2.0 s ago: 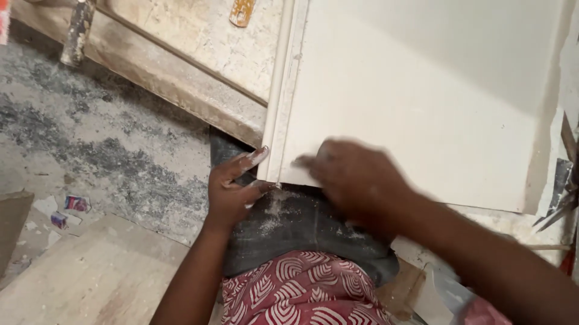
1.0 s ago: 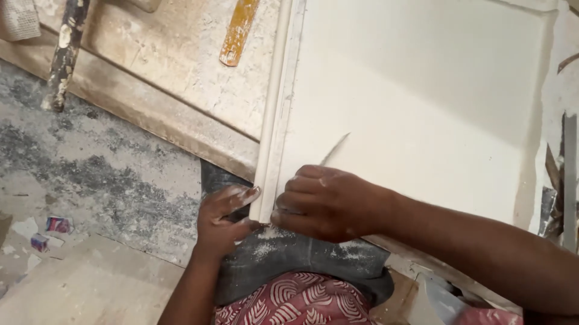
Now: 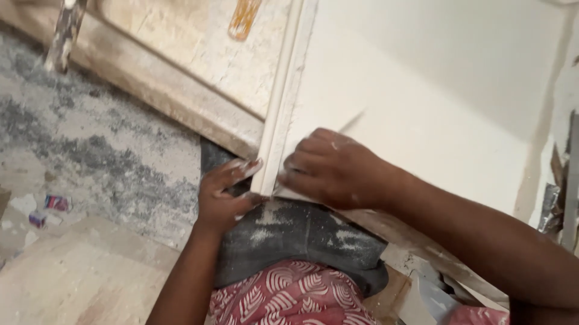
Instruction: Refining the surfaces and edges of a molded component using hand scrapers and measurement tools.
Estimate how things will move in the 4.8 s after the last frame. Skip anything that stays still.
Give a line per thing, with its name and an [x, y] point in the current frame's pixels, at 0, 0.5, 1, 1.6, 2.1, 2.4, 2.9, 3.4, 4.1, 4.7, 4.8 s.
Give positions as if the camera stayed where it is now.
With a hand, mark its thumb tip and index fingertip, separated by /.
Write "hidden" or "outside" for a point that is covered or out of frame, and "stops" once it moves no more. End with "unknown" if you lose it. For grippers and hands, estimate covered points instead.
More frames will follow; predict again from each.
dark speckled metal scraper blade: [346, 126] outside outside outside outside outside [318, 25] [344, 130] outside outside outside
left hand: [267, 196]/[259, 165] [265, 202]/[257, 169] [268, 200]/[259, 166] [268, 199]/[259, 159] [262, 201]/[251, 163] [263, 198]/[255, 165] [258, 198]/[248, 167] [260, 197]/[251, 167] [255, 192]/[249, 165] [275, 191]/[254, 133] [276, 191]/[259, 146]
right hand: [286, 175]/[284, 175] [316, 43]/[318, 46] outside outside outside outside [313, 29]/[315, 28] [342, 74]/[336, 73] outside outside outside

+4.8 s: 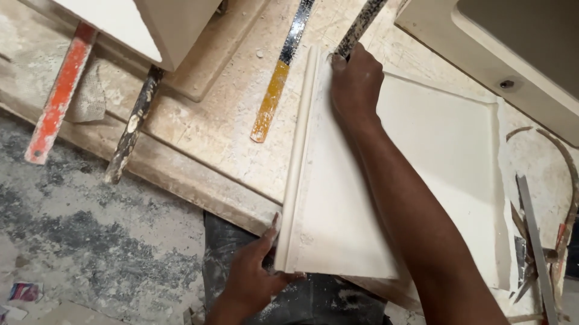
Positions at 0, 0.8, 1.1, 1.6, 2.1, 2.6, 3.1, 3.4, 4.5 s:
dark speckled metal scraper blade: [360, 24] [336, 41] [332, 38] [334, 52] [334, 54] [335, 71] [322, 124] [324, 175] [326, 208]
left hand: [303, 271]/[281, 225] [299, 274]/[280, 221] [291, 270]/[276, 224] [287, 258]/[269, 219] [292, 260]/[267, 218] [295, 269]/[280, 226] [298, 265]/[269, 222] [302, 266]/[271, 218] [302, 271]/[279, 220]
right hand: [336, 57]/[345, 59] [323, 67]/[332, 69] [320, 71]/[332, 75] [321, 95]/[328, 98] [329, 84]/[336, 89] [326, 110]/[335, 112] [319, 164]/[329, 164] [315, 205]/[317, 201] [319, 240]/[319, 223]

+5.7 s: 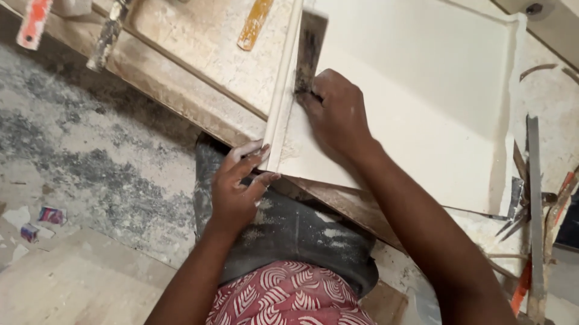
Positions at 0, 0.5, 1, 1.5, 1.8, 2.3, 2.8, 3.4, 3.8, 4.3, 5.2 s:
dark speckled metal scraper blade: [308, 52] [299, 124] [309, 145] [293, 164] [313, 104] [319, 112] [305, 118] [296, 136] [314, 70] [284, 164] [298, 71]
left hand: [275, 176]/[268, 152] [274, 175]/[266, 150] [276, 179]/[271, 154] [273, 177]/[268, 154] [272, 177]/[269, 152] [270, 175]/[269, 152] [269, 176]/[268, 153] [270, 172]/[268, 148] [273, 174]/[268, 148] [265, 173]/[264, 148] [261, 168]/[257, 145]
right hand: [299, 97]/[303, 92] [285, 142]/[287, 142] [292, 171]/[290, 166] [286, 173]/[285, 167] [297, 151]/[307, 158] [296, 158]/[302, 162] [290, 161]/[299, 164] [288, 171]/[298, 179] [307, 108]/[306, 109] [284, 179]/[284, 166] [291, 102]/[290, 104]

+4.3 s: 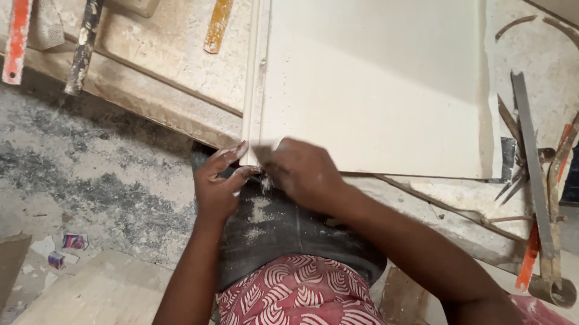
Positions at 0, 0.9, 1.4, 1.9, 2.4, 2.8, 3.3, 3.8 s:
dark speckled metal scraper blade: [263, 155] [262, 66] [296, 67] [286, 105] [285, 111] outside outside outside
right hand: [266, 170]/[264, 158] [260, 96]/[262, 99] [278, 109]/[286, 116] [264, 134]/[269, 135] [272, 135]/[281, 141] outside outside outside

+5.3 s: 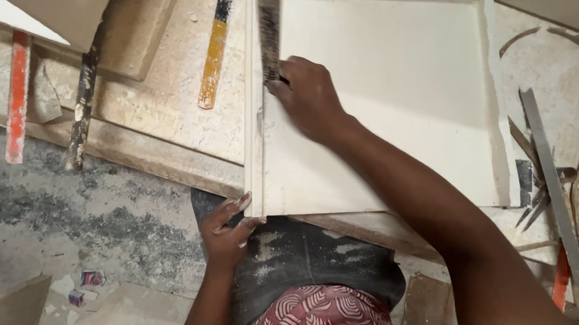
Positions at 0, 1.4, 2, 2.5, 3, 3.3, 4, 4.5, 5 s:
dark speckled metal scraper blade: [270, 38] outside [267, 67] [335, 93] [313, 79] [316, 83] [320, 100] [317, 112] [285, 126]
left hand: [263, 222]/[250, 204] [267, 228]/[264, 215] [273, 238]/[268, 228] [273, 239]/[270, 227] [275, 241]/[273, 231] [276, 240]/[272, 228] [274, 239]/[268, 230] [272, 237]/[268, 225] [273, 236]/[268, 226]
right hand: [268, 84]/[280, 88] [278, 36]/[282, 43] [265, 105]/[270, 104] [324, 48]/[313, 44] [274, 75]/[272, 69] [278, 80]/[276, 72] [282, 102]/[282, 99] [278, 104]/[277, 98] [282, 127]/[293, 143]

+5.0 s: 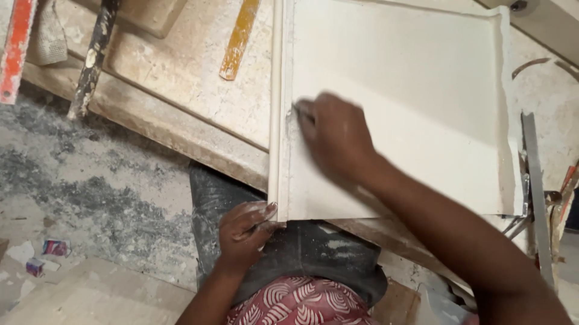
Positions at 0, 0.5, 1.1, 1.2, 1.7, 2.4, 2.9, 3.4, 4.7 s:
dark speckled metal scraper blade: [305, 111] [307, 91] [363, 94] [360, 81] [313, 21] [305, 33] [303, 52] [308, 47] [318, 105]
left hand: [273, 220]/[271, 209] [276, 221]/[273, 210] [269, 220]/[268, 206] [269, 219]/[268, 207] [268, 219]/[268, 208] [269, 217]/[267, 205] [268, 218]/[265, 209] [271, 217]/[269, 207] [283, 230]/[280, 219]
right hand: [303, 112]/[310, 130] [299, 96]/[297, 101] [352, 80]/[336, 56] [347, 71]/[335, 55] [308, 73]/[308, 83] [301, 84]/[308, 95] [299, 109]/[306, 114] [303, 98]/[310, 110] [326, 146]/[331, 151]

